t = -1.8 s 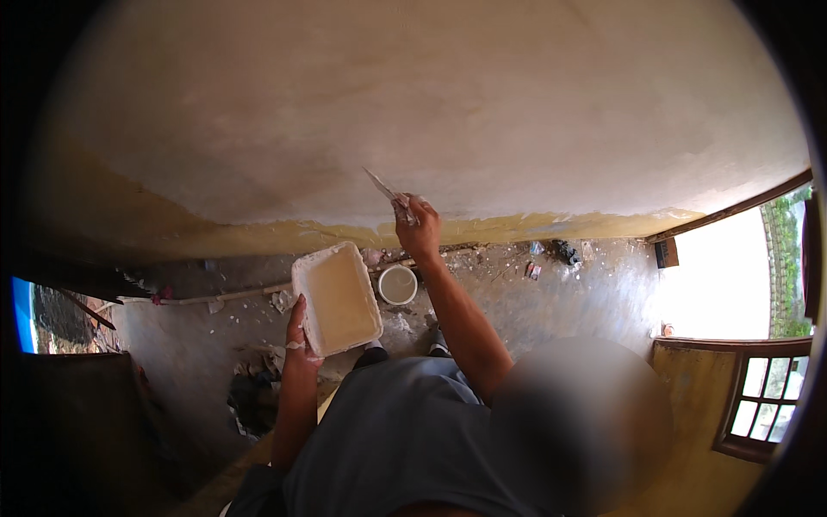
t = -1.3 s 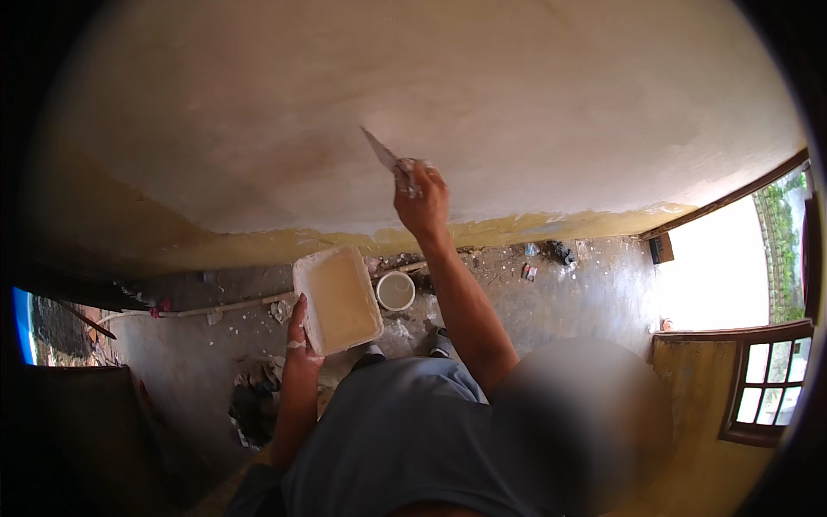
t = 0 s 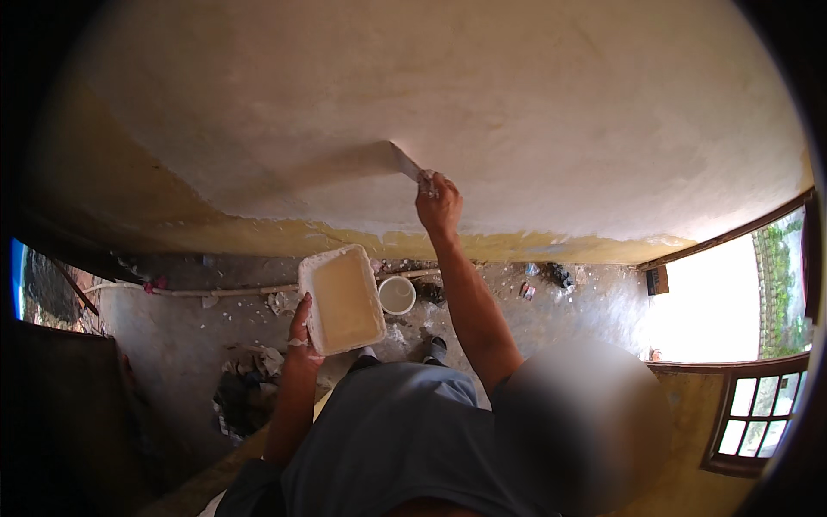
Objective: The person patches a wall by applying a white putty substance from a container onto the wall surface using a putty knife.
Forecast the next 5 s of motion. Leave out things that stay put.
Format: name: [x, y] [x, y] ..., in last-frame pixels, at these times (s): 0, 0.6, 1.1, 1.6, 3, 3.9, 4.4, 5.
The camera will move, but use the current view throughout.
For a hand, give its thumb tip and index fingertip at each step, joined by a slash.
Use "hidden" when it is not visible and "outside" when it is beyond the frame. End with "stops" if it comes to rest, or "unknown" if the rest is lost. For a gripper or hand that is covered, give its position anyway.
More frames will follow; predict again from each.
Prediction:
wide reddish putty knife: [411, 165] [422, 157] [375, 176] [391, 170] [542, 183] [423, 216] [432, 220] [494, 153]
right hand: [426, 177]/[428, 179] [439, 166]/[443, 165] [389, 192]/[386, 186] [414, 179]/[409, 173] [545, 205]/[548, 192] [423, 226]/[424, 221] [435, 228]/[436, 221] [495, 174]/[490, 166]

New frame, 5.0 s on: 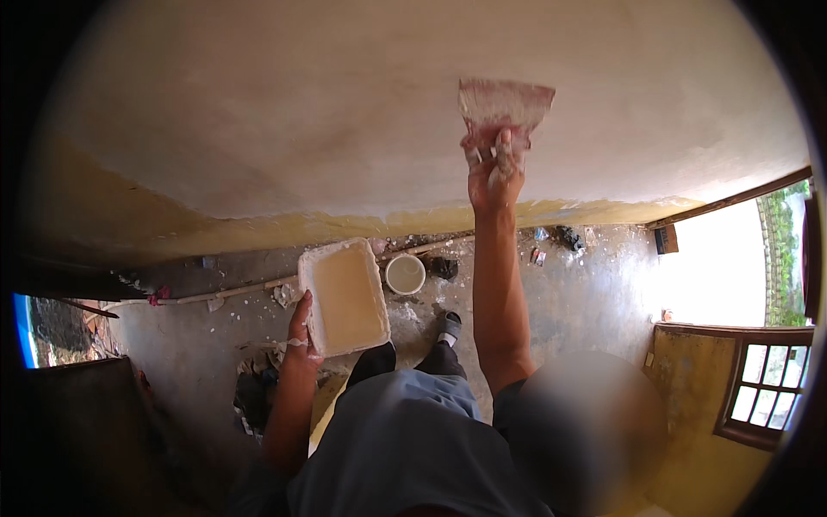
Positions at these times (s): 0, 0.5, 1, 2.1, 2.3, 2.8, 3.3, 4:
rectangular plastic putty container: [345, 297] [378, 285] [432, 274] [383, 261] [376, 268] [379, 271] stops
wide reddish putty knife: [504, 112] [459, 208] [434, 268] [538, 49] [553, 13] [538, 69] [517, 58] [483, 43]
left hand: [306, 294]/[327, 285] [342, 280]/[361, 273] [399, 253]/[422, 251] [333, 254]/[360, 240] [326, 262]/[352, 245] [328, 265]/[355, 249] stops
right hand: [508, 134]/[501, 126] [474, 227]/[470, 215] [469, 279]/[446, 270] unknown

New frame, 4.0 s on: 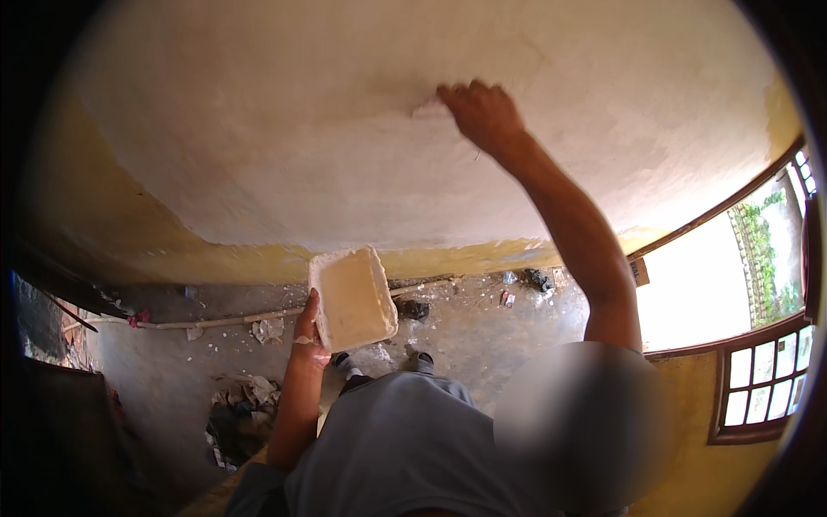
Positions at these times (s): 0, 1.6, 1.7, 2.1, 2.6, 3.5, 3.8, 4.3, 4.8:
wide reddish putty knife: [432, 107] hidden hidden [340, 167] [448, 147] [309, 117] [591, 118] [378, 43] [522, 205]
right hand: [459, 91]/[450, 85] outside outside [362, 170]/[365, 162] [456, 159]/[458, 151] [340, 124]/[348, 111] [589, 122]/[592, 118] [413, 45]/[427, 38] [533, 237]/[528, 223]

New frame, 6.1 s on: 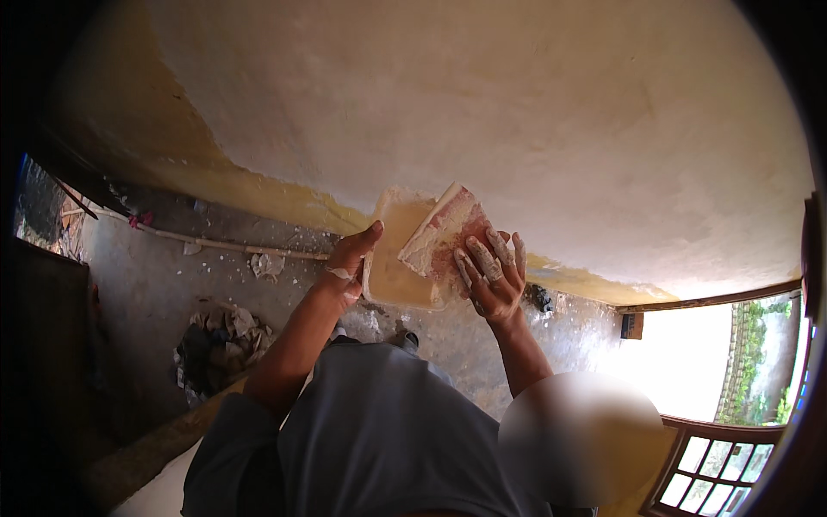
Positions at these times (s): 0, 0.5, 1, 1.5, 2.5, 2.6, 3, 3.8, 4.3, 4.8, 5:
rectangular plastic putty container: [407, 252] [369, 252] [338, 255] [334, 257] [356, 253] [356, 254] [362, 255] [368, 264] [364, 261] [360, 263] [347, 253]
wide reddish putty knife: [446, 235] [450, 118] [490, 47] [500, 9] [655, 209] [655, 214] [453, 125] [377, 271] [367, 270] [364, 253] [364, 252]
left hand: [377, 225]/[399, 232] [332, 232]/[355, 234] [299, 236]/[323, 236] [295, 238]/[318, 240] [320, 232]/[340, 234] [323, 234]/[342, 236] [328, 231]/[350, 233] [339, 234]/[369, 243] [337, 231]/[366, 241] [330, 229]/[357, 242] [311, 221]/[342, 229]
right hand: [462, 267]/[460, 252] [463, 154]/[448, 126] [520, 64]/[527, 31] [528, 24]/[532, 11] [651, 205]/[655, 199] [661, 224]/[665, 219] [469, 137]/[475, 126] [410, 290]/[387, 277] [393, 290]/[374, 279] [391, 284]/[377, 269] [391, 284]/[382, 272]

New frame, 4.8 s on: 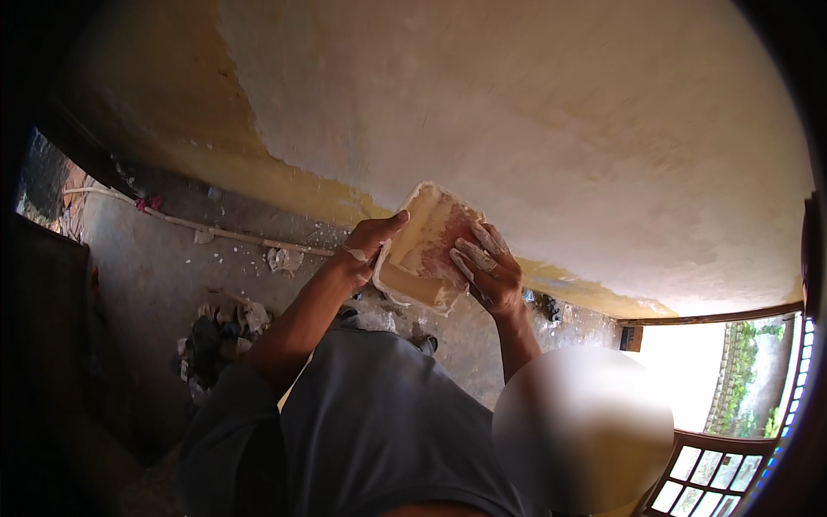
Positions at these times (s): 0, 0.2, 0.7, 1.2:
rectangular plastic putty container: [426, 248] [418, 236] [342, 205] [333, 229]
wide reddish putty knife: [439, 237] [443, 234] [468, 129] [485, 103]
left hand: [403, 212]/[420, 228] [388, 200]/[410, 214] [301, 183]/[325, 184] [296, 212]/[319, 213]
right hand: [462, 269]/[454, 252] [466, 267]/[462, 254] [467, 150]/[460, 131] [499, 117]/[493, 101]

